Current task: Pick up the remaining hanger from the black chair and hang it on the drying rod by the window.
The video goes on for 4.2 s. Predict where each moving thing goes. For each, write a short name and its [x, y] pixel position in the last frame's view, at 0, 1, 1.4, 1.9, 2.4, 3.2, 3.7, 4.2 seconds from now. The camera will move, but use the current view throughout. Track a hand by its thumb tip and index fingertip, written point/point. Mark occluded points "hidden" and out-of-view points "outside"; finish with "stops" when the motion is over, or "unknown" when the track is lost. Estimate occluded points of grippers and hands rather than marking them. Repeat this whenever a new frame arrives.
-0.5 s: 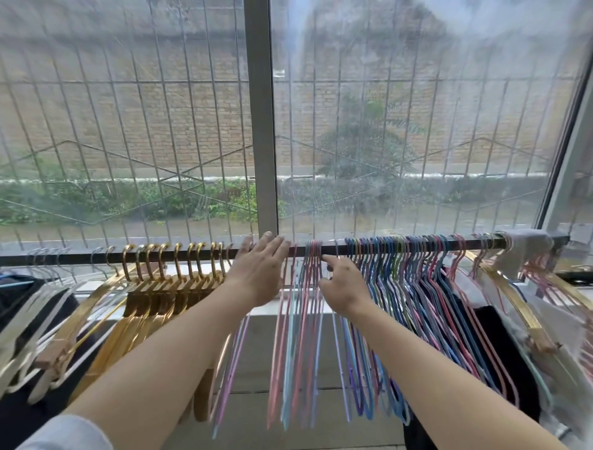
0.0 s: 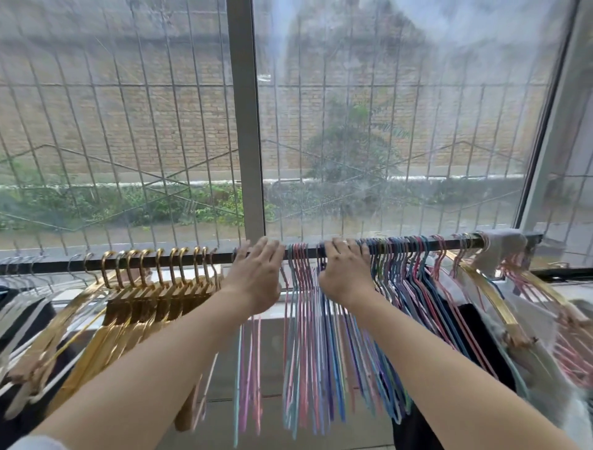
bunch of colorful thin hangers: [343, 329] [344, 334] [355, 327] [364, 329] [357, 334] [360, 330] [339, 333] [313, 337]
left hand: [277, 275]/[284, 236] [285, 274]/[290, 237] [312, 276]/[319, 235] [335, 276]/[346, 237] [317, 270]/[323, 234] [368, 269]/[377, 233] [308, 274]/[292, 232] [272, 286]/[261, 242]
right hand: [325, 269]/[325, 239] [361, 269]/[366, 233] [405, 257]/[400, 219] [400, 263]/[387, 227] [412, 265]/[401, 230] [412, 262]/[398, 225] [384, 277]/[358, 235] [317, 267]/[309, 235]

